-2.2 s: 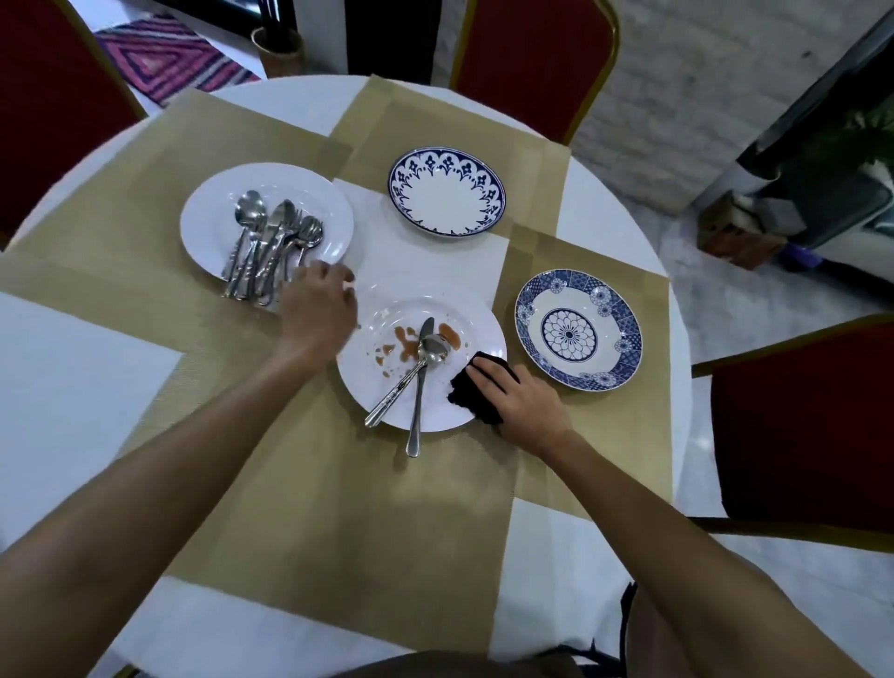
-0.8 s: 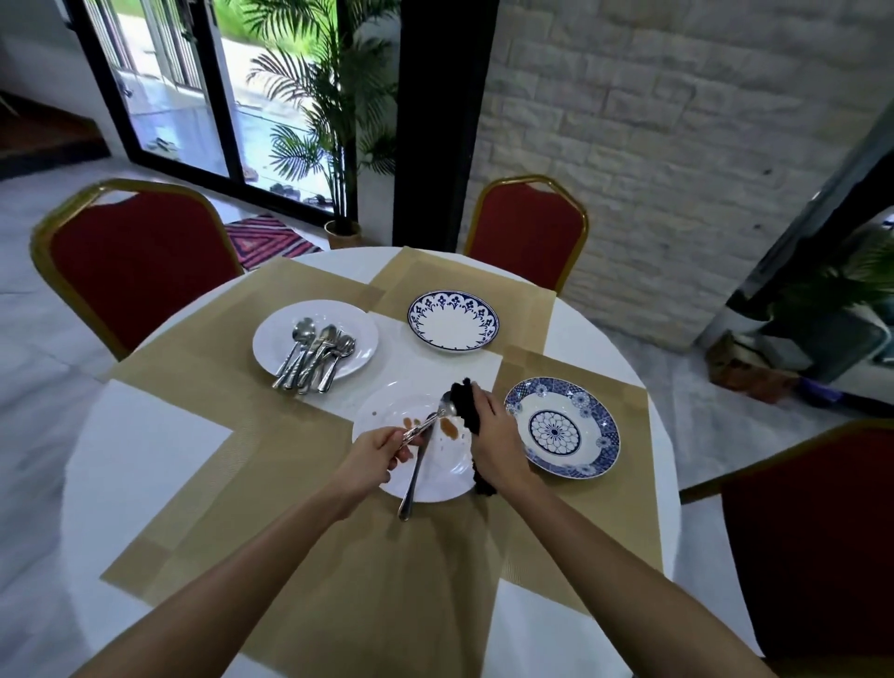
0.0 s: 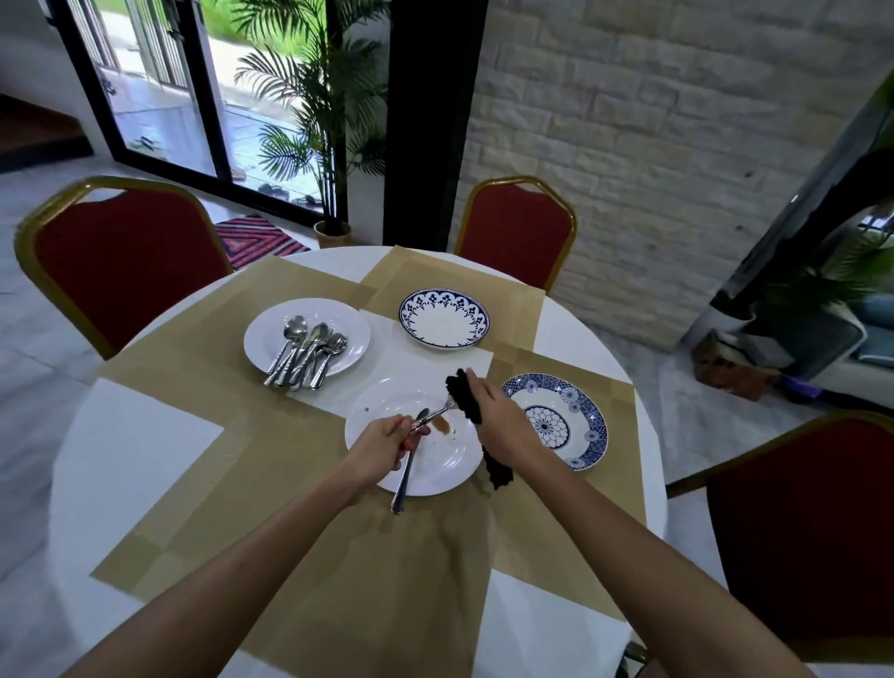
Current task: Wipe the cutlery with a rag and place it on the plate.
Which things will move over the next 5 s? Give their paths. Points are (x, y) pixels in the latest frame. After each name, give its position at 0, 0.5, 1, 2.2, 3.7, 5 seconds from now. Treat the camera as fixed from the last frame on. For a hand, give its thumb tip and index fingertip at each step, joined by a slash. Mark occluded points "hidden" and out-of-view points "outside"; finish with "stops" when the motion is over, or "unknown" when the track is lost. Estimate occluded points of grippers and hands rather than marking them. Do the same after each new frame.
metal spoon: (430, 417) (420, 391) (395, 383) (404, 394) (407, 405) (425, 408)
black rag: (472, 415) (483, 428) (450, 429) (479, 400) (451, 417) (458, 399)
left hand: (409, 415)/(428, 433) (407, 413)/(424, 418) (427, 395)/(416, 405) (393, 392)/(389, 392) (405, 400)/(403, 391) (414, 408)/(435, 425)
right hand: (483, 417)/(469, 368) (494, 413)/(484, 377) (438, 419)/(449, 388) (485, 408)/(483, 367) (466, 433)/(445, 396) (484, 431)/(458, 389)

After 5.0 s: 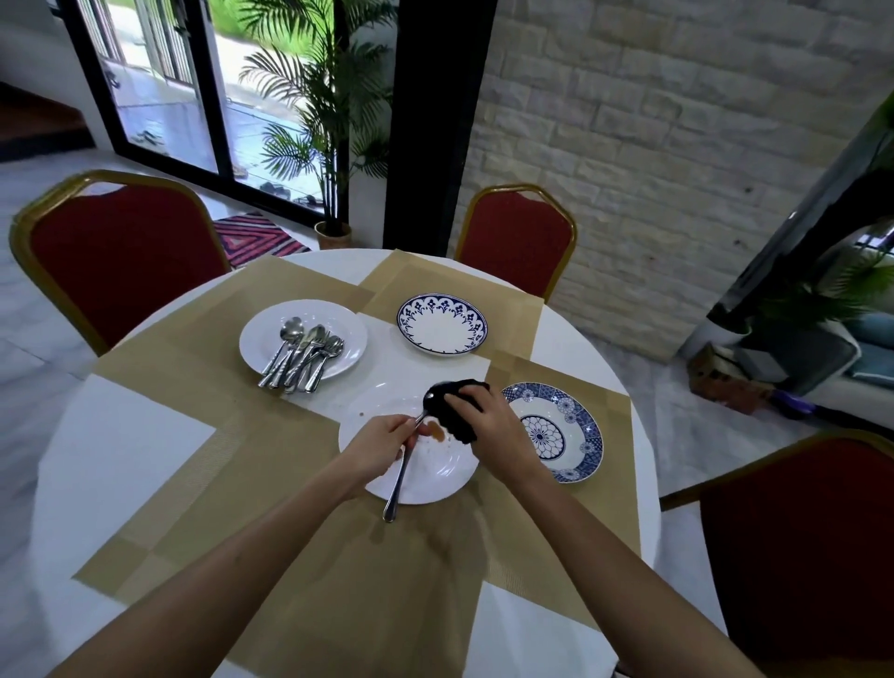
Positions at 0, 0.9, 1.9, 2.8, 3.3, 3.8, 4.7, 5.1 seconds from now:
metal spoon: (420, 417) (305, 365) (323, 359) stops
metal table knife: (401, 474) (401, 474) (401, 474) (403, 427) (418, 423) (420, 416) (386, 395) (400, 397)
black rag: (454, 407) (454, 482) (449, 479) (438, 417) (463, 402) (467, 396) (464, 462) (473, 465)
left hand: (410, 415)/(430, 433) (312, 374)/(300, 374) (409, 461)/(387, 461) (396, 431)/(398, 440) (404, 433)/(405, 444) (403, 427)/(416, 446) (411, 407)/(417, 401) (420, 417)/(428, 411)
right hand: (479, 440)/(454, 397) (457, 500)/(450, 476) (473, 522)/(446, 473) (467, 454)/(433, 404) (482, 429)/(455, 386) (486, 410)/(468, 363) (464, 426)/(463, 407) (443, 439)/(445, 432)

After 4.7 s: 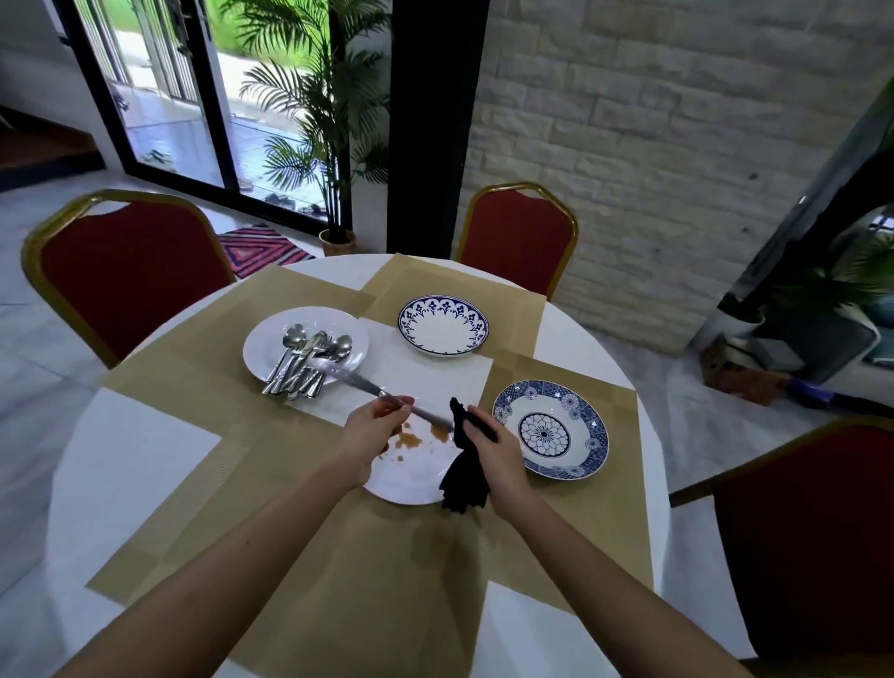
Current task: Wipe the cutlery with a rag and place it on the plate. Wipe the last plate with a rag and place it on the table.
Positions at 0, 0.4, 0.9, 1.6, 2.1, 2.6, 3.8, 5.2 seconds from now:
metal table knife: (386, 397) (399, 399) (390, 413) (392, 409) (394, 398) (388, 415) (305, 366) (294, 357)
black rag: (465, 461) (473, 464) (465, 422) (481, 422) (488, 446) (490, 426) (419, 473) (450, 413)
left hand: (410, 409)/(416, 402) (419, 418)/(427, 412) (389, 410)/(404, 419) (386, 405)/(404, 406) (395, 395)/(416, 399) (391, 409)/(399, 408) (320, 348)/(308, 371) (350, 424)/(347, 406)
right hand: (463, 425)/(463, 407) (443, 439)/(445, 432) (472, 449)/(457, 422) (478, 432)/(473, 408) (470, 413)/(469, 404) (490, 421)/(486, 397) (442, 495)/(420, 465) (440, 411)/(470, 395)

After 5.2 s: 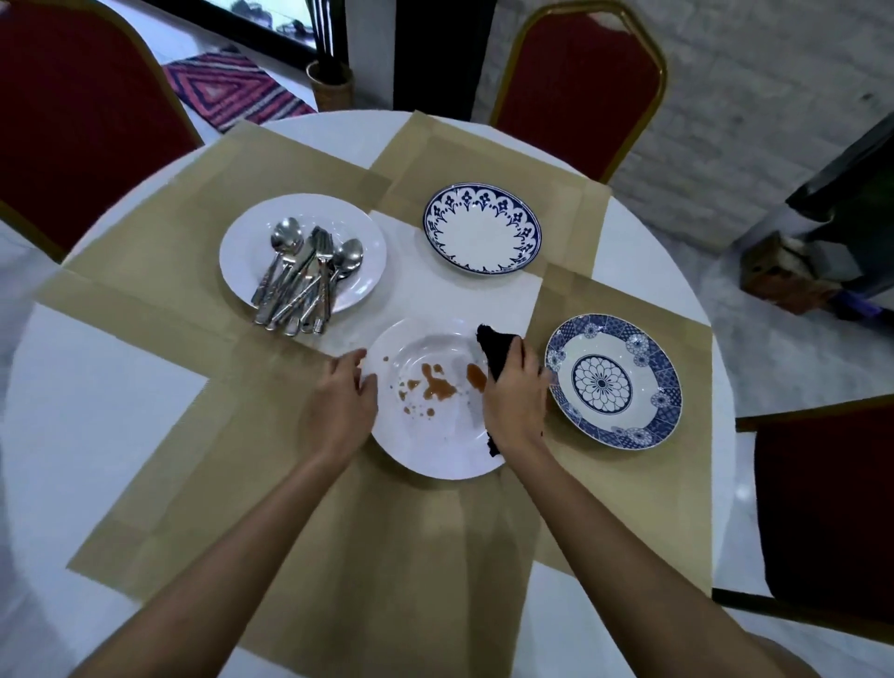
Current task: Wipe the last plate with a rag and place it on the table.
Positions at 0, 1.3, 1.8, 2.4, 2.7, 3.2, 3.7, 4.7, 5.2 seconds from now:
black rag: (494, 361) (487, 412) (436, 380) (497, 396) (476, 347) (415, 435) (459, 490) (444, 414) (429, 509)
plain white plate: (444, 396) (449, 397) (449, 390) (450, 395) (449, 394) (453, 400) (482, 430) (438, 454) (437, 450)
left hand: (370, 374)/(365, 348) (364, 391)/(374, 364) (366, 393)/(374, 373) (365, 392)/(373, 368) (365, 392)/(376, 371) (359, 376)/(373, 370) (409, 416)/(409, 375) (343, 450)/(352, 419) (342, 450)/(351, 425)
right hand: (484, 359)/(521, 337) (497, 433)/(481, 397) (420, 394)/(419, 347) (513, 406)/(499, 362) (472, 350)/(480, 306) (401, 449)/(384, 399) (462, 537)/(422, 451) (441, 419)/(433, 387) (421, 558)/(398, 490)

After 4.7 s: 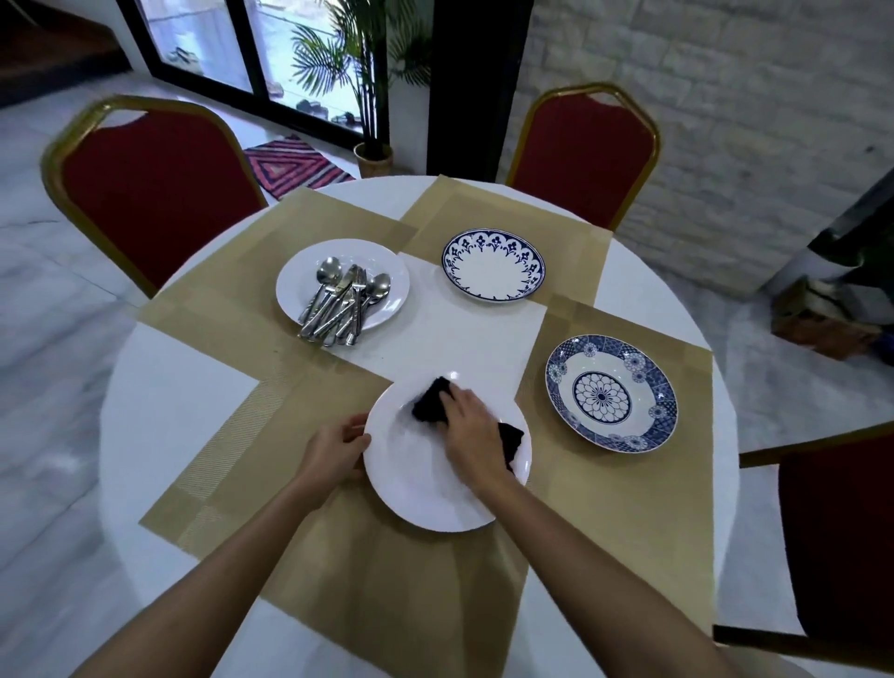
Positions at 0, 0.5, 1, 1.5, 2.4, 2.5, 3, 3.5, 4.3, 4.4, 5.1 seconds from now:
black rag: (454, 415) (437, 493) (494, 500) (498, 352) (498, 396) (473, 403) (504, 301) (536, 319) (505, 311) (474, 324) (596, 366)
plain white plate: (447, 450) (445, 444) (449, 428) (449, 404) (466, 346) (473, 360) (476, 376) (470, 369) (477, 395) (475, 395) (428, 344)
left hand: (364, 437)/(374, 414) (363, 439)/(373, 420) (423, 500)/(427, 463) (420, 364)/(415, 399) (377, 324)/(404, 316) (383, 330)/(420, 324) (385, 335)/(415, 330) (368, 321)/(396, 317) (410, 313)/(438, 320) (400, 310)/(429, 317) (330, 279)/(359, 286)
right hand: (450, 418)/(445, 392) (428, 536)/(410, 476) (510, 492)/(473, 473) (485, 335)/(495, 311) (478, 398)/(483, 354) (442, 404)/(437, 365) (486, 300)/(485, 275) (532, 328)/(524, 301) (477, 309)/(480, 292) (458, 338)/(448, 318) (589, 341)/(576, 326)

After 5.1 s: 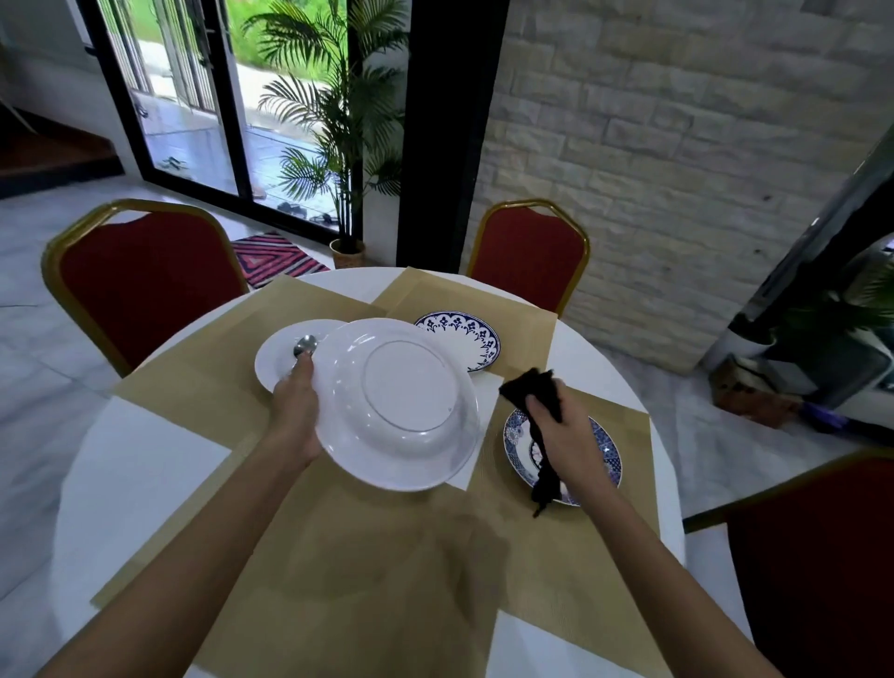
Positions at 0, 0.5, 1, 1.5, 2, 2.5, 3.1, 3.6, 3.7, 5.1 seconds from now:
black rag: (536, 417) (480, 408) (479, 373) (459, 435) (531, 342) (495, 402) (449, 414) (478, 347) (453, 361) (487, 403)
plain white plate: (395, 403) (412, 388) (429, 406) (411, 389) (451, 423) (427, 410) (432, 388) (463, 447) (463, 445) (441, 395)
left hand: (313, 348)/(337, 354) (326, 371)/(343, 361) (344, 369)/(367, 365) (318, 354)/(346, 357) (362, 369)/(388, 368) (338, 367)/(362, 364) (358, 366)/(376, 357) (417, 374)/(434, 396) (412, 372)/(429, 385) (379, 363)/(398, 357)
right hand: (528, 396)/(518, 384) (470, 404)/(464, 390) (473, 362)/(474, 361) (478, 443)/(447, 411) (524, 332)/(519, 320) (487, 404)/(483, 372) (447, 405)/(443, 386) (465, 344)/(470, 345) (439, 358)/(444, 340) (473, 406)/(477, 379)

